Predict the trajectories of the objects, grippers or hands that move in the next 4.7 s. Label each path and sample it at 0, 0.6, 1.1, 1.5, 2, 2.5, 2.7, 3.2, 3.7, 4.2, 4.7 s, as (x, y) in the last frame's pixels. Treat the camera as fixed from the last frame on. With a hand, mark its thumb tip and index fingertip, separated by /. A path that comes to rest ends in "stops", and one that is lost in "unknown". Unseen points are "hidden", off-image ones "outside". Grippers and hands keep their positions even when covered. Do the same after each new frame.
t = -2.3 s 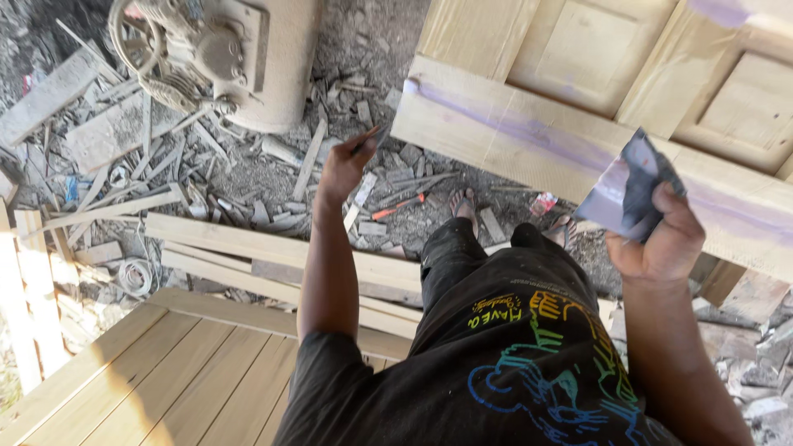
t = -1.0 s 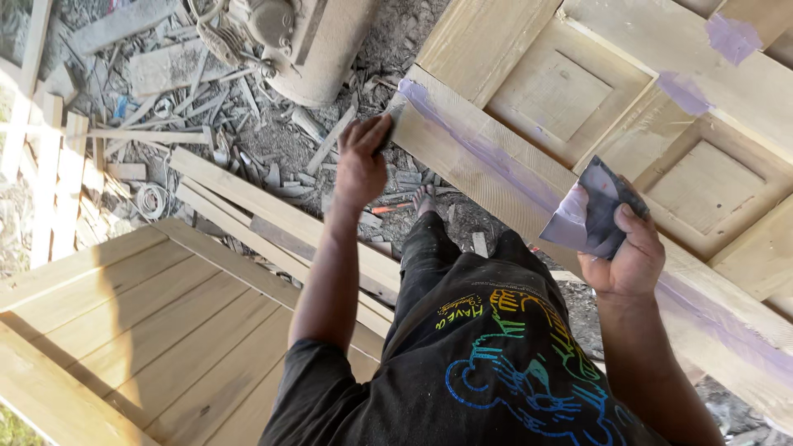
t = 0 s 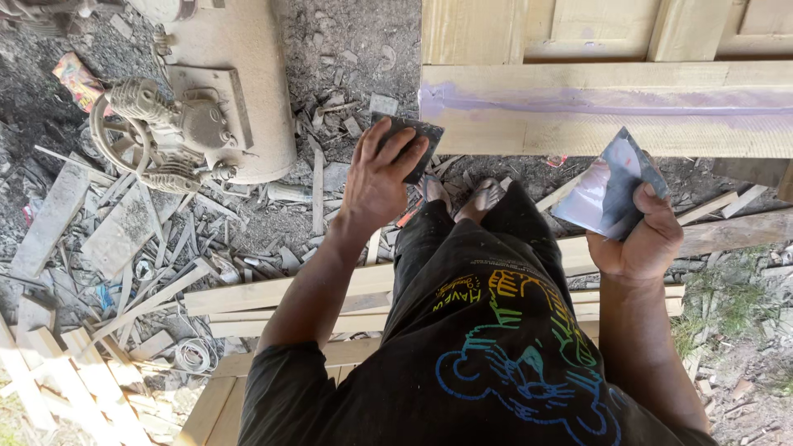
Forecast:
dark speckled metal putty scraper: (408, 146) (415, 128) (354, 110) (415, 128) (442, 65) (454, 31) (425, 25) (444, 28) outside outside outside
metal plates with lilac putty: (612, 188) (601, 207) (518, 147) (488, 113) (659, 163) (540, 244) (502, 243) (484, 247) (483, 253) (480, 253) (482, 243)
left hand: (395, 167)/(422, 140) (410, 155)/(416, 109) (358, 132)/(369, 101) (398, 147)/(440, 127) (405, 77)/(452, 78) (413, 23)/(446, 57) (385, 14)/(417, 56) (417, 30)/(432, 58) outside outside outside
right hand: (645, 185)/(630, 162) (632, 207)/(622, 182) (545, 148)/(540, 112) (516, 118)/(526, 91) (685, 178)/(705, 153) (546, 266)/(563, 260) (509, 265)/(524, 262) (489, 267)/(505, 264) (488, 277)/(504, 265) (479, 271)/(495, 259) (476, 259)/(492, 247)

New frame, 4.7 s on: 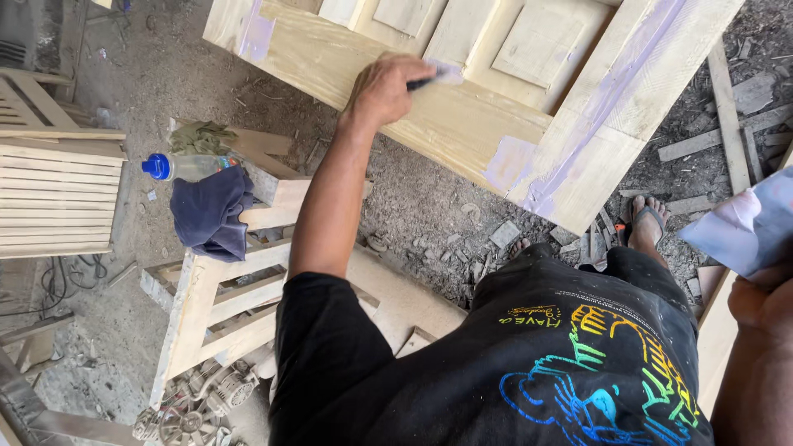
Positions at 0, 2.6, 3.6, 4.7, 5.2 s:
dark speckled metal putty scraper: (424, 79) (331, 44) (564, 173) hidden outside
metal plates with lilac putty: (750, 227) (633, 126) (686, 194) hidden hidden
left hand: (418, 98)/(435, 86) (316, 63)/(340, 42) (560, 200)/(590, 178) unknown
right hand: (774, 244)/(767, 217) (657, 123)/(648, 102) (740, 187)/(731, 157) unknown

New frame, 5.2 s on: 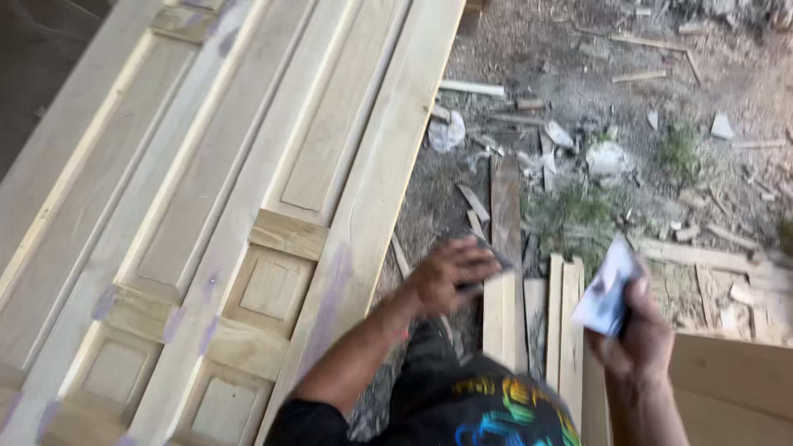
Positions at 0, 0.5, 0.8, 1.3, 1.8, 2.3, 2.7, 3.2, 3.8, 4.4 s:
dark speckled metal putty scraper: (481, 260) (430, 145) (493, 73) (420, 99) (429, 94) outside outside outside outside outside
metal plates with lilac putty: (610, 290) (542, 116) (522, 61) (561, 37) outside outside outside outside outside outside
left hand: (490, 279)/(506, 259) (436, 152)/(442, 123) (495, 91)/(503, 50) (426, 117)/(430, 90) (427, 110)/(428, 90) outside outside outside outside outside
right hand: (645, 270)/(632, 245) (559, 109)/(557, 87) (528, 45)/(522, 29) (578, 32)/(581, 14) outside outside outside outside outside outside

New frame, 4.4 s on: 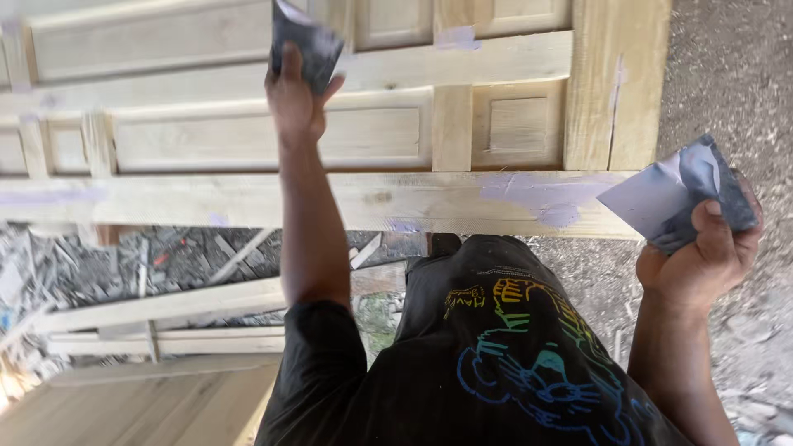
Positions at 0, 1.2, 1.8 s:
dark speckled metal putty scraper: (306, 47) (446, 173) (451, 161)
metal plates with lilac putty: (679, 196) (592, 243) (743, 233)
left hand: (318, 46)/(306, 34) (437, 178)/(450, 158) (443, 177)/(455, 156)
right hand: (702, 204)/(725, 168) (608, 256)/(632, 238) (765, 252)/(787, 233)

